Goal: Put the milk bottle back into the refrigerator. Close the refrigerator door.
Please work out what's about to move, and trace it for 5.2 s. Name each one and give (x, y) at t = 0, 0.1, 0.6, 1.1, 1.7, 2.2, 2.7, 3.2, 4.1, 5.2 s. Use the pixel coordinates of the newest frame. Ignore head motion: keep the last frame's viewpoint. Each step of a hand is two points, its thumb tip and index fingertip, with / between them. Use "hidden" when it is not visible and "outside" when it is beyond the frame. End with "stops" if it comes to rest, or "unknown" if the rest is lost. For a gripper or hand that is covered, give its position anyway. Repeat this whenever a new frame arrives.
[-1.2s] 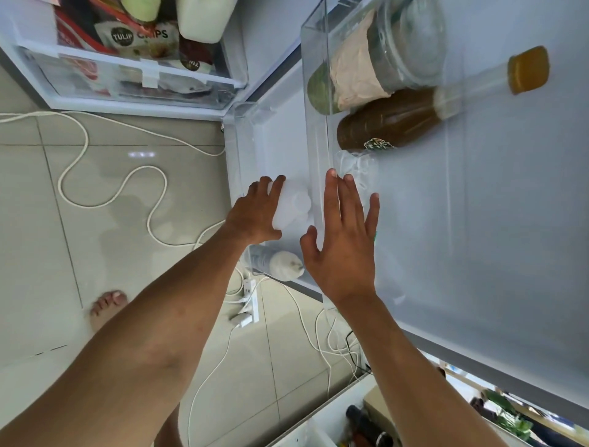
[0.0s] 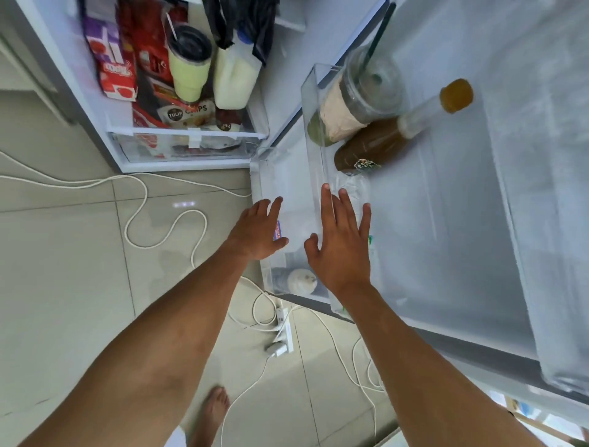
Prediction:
gray lower refrigerator door: (433, 203) (433, 203) (433, 203) (433, 203) (454, 251) (465, 280) (451, 292) (384, 280) (333, 86) outside
left hand: (287, 238)/(277, 195) (283, 233)/(275, 192) (275, 201)/(269, 174) (406, 151)/(313, 219) outside outside outside unknown
right hand: (312, 237)/(324, 190) (307, 234)/(320, 186) (313, 214)/(320, 185) outside/(539, 310) unknown

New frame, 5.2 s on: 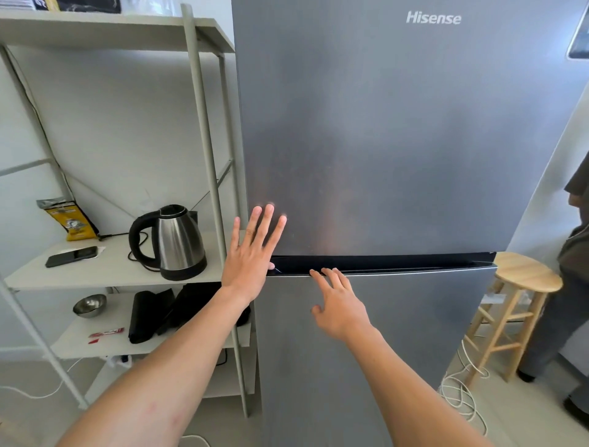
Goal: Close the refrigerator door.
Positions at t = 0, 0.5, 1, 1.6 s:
left hand: (268, 269)/(276, 215) (270, 262)/(275, 214) (273, 260)/(271, 214) (280, 265)/(276, 217)

